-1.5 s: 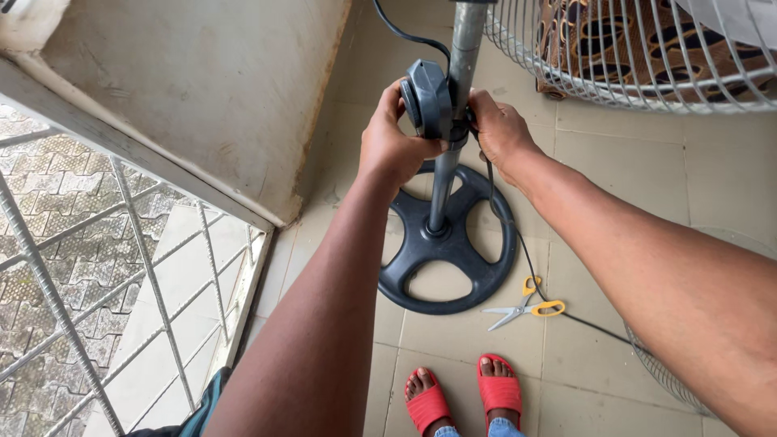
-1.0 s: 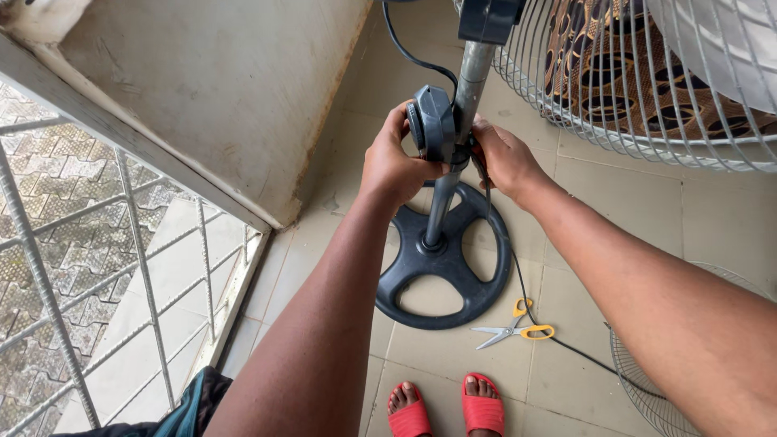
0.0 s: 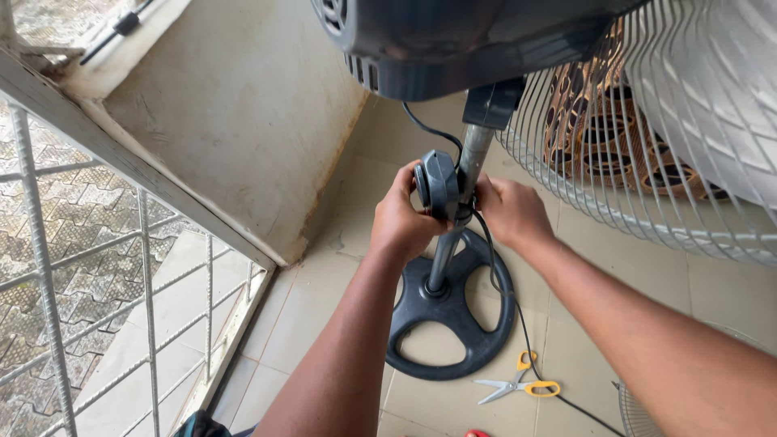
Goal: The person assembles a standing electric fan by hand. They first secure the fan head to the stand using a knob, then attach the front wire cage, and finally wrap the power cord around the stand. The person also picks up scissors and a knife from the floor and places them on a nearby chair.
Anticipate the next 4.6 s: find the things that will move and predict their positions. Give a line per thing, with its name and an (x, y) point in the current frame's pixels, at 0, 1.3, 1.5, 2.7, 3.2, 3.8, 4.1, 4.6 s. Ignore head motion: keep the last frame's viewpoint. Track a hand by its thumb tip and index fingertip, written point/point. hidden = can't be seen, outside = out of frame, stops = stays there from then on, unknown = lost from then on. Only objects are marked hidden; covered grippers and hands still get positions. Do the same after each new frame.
right hand: (480, 175)/(484, 206) (474, 167)/(487, 206) (478, 170)/(477, 188) (481, 172)/(482, 194) (471, 173)/(486, 212) (467, 174)/(480, 210) (471, 171)/(476, 197) (471, 174)/(482, 206)

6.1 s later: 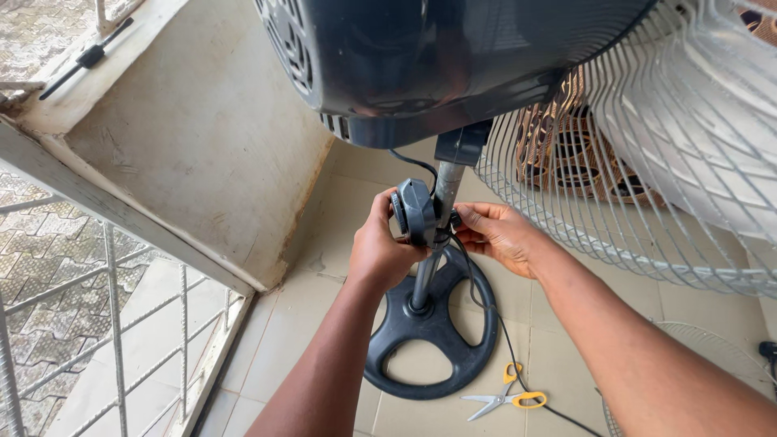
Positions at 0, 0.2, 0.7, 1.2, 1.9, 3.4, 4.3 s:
standing electric fan: (471, 119) (471, 117) (467, 118) (462, 106) (459, 105) (465, 114) (456, 110)
small black tightening knob: (456, 220) (454, 219) (451, 220) (451, 212) stops
left hand: (426, 253)/(400, 189) (427, 255)/(396, 192) (430, 248)/(398, 189) (439, 245)/(390, 193) (436, 226)/(388, 198) (444, 236)/(398, 203) (430, 243)/(380, 208)
right hand: (461, 208)/(447, 214) (460, 210)/(448, 213) (456, 230)/(459, 212) (453, 230)/(451, 213) (449, 226)/(450, 216) (450, 226)/(454, 207) (465, 229)/(460, 217)

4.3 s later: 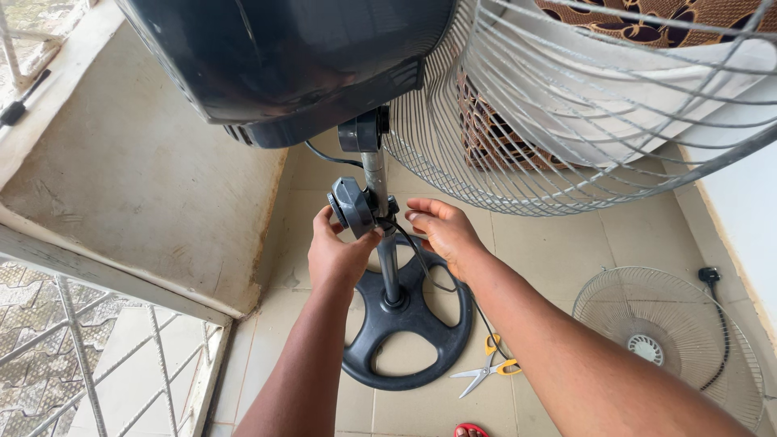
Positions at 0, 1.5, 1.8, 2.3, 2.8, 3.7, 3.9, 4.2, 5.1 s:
standing electric fan: (379, 107) (287, 81) (246, 98) (242, 128) (230, 128) (207, 136) (231, 146) (263, 156) (329, 147)
left hand: (378, 235)/(327, 211) (475, 218)/(270, 168) (261, 328)/(115, 243) outside (42, 436)/outside outside outside outside/(42, 339) (121, 416)/(87, 279)
right hand: (411, 216)/(406, 206) (475, 327)/(450, 211) outside/(326, 295) (346, 383)/(307, 316) (393, 360)/(364, 308) (332, 280)/(310, 245) (333, 204)/(319, 185) (373, 81)/(377, 74) (402, 109)/(405, 173)

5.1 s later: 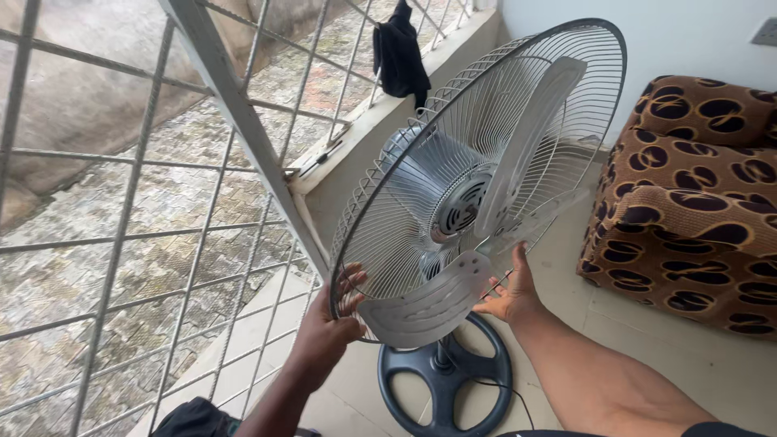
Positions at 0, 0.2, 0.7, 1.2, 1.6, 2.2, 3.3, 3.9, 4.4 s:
standing electric fan: (461, 218) (500, 227) (582, 247) (568, 203) (560, 242) (548, 279) stops
left hand: (357, 330)/(358, 268) (371, 294)/(382, 239) (411, 214)/(451, 177) (416, 192)/(424, 171) (419, 202)/(417, 194) (491, 334)/(492, 330) outside outside outside
right hand: (527, 240)/(511, 273) (558, 255)/(538, 287) (622, 318)/(577, 338) (618, 299)/(601, 305) (634, 301)/(623, 300) outside outside outside outside

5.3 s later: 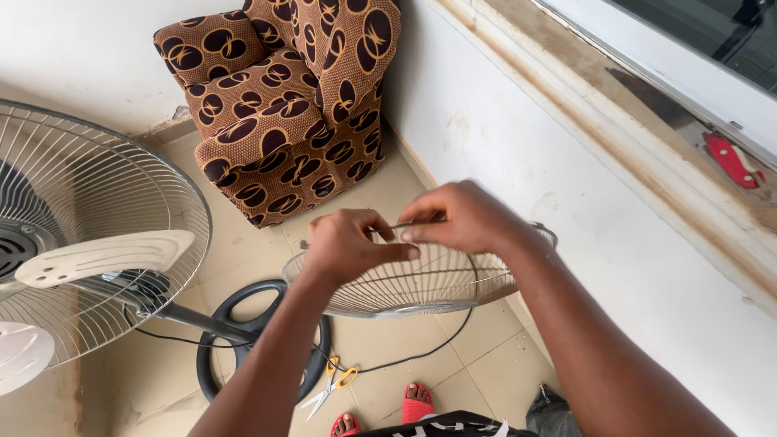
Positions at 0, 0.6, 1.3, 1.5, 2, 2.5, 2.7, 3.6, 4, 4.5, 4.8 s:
standing electric fan: (55, 261) (55, 261) (55, 261) (55, 261) (55, 261) (55, 261) (55, 261) (27, 225) (47, 222) (53, 232) (59, 232)
round front wire fan cage: (413, 279) (364, 271) (205, 274) (180, 258) (175, 212) (158, 212) (156, 213) (145, 216) (139, 215) (153, 219) (150, 221)
left hand: (415, 257)/(383, 243) (238, 286)/(225, 297) outside outside outside outside outside outside outside outside outside
right hand: (412, 237)/(409, 219) (405, 204)/(394, 188) outside outside outside outside outside (88, 54)/(82, 45) (167, 89)/(169, 78) (182, 88)/(192, 84) (197, 94)/(205, 92)

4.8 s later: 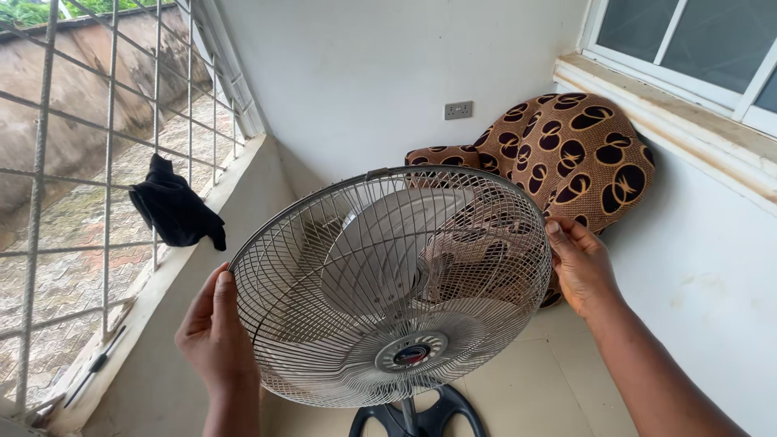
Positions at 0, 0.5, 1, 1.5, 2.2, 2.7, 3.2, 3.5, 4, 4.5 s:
standing electric fan: (395, 297) (396, 299) (395, 299) (394, 302) (416, 289) (426, 282) (424, 284) (424, 283) (431, 277) (439, 279)
round front wire fan cage: (395, 294) (395, 298) (392, 294) (392, 297) (416, 281) (431, 271) (424, 277) (422, 276) (428, 268) (438, 270)
left hand: (223, 280)/(224, 268) (222, 287)/(220, 277) (225, 284)/(224, 277) (223, 284)/(224, 276) (231, 326)/(230, 307) (242, 321)/(250, 315) (239, 318)/(251, 312) (239, 312)/(242, 303) (237, 298)/(252, 284) (247, 302)/(254, 277)
right hand: (552, 227)/(548, 224) (559, 236)/(550, 243) (557, 233)/(546, 225) (566, 234)/(541, 227) (543, 325)/(531, 334) (356, 367)/(342, 404) (377, 338)/(320, 387) (379, 338)/(323, 393) (372, 333)/(322, 384) (375, 335)/(325, 384)

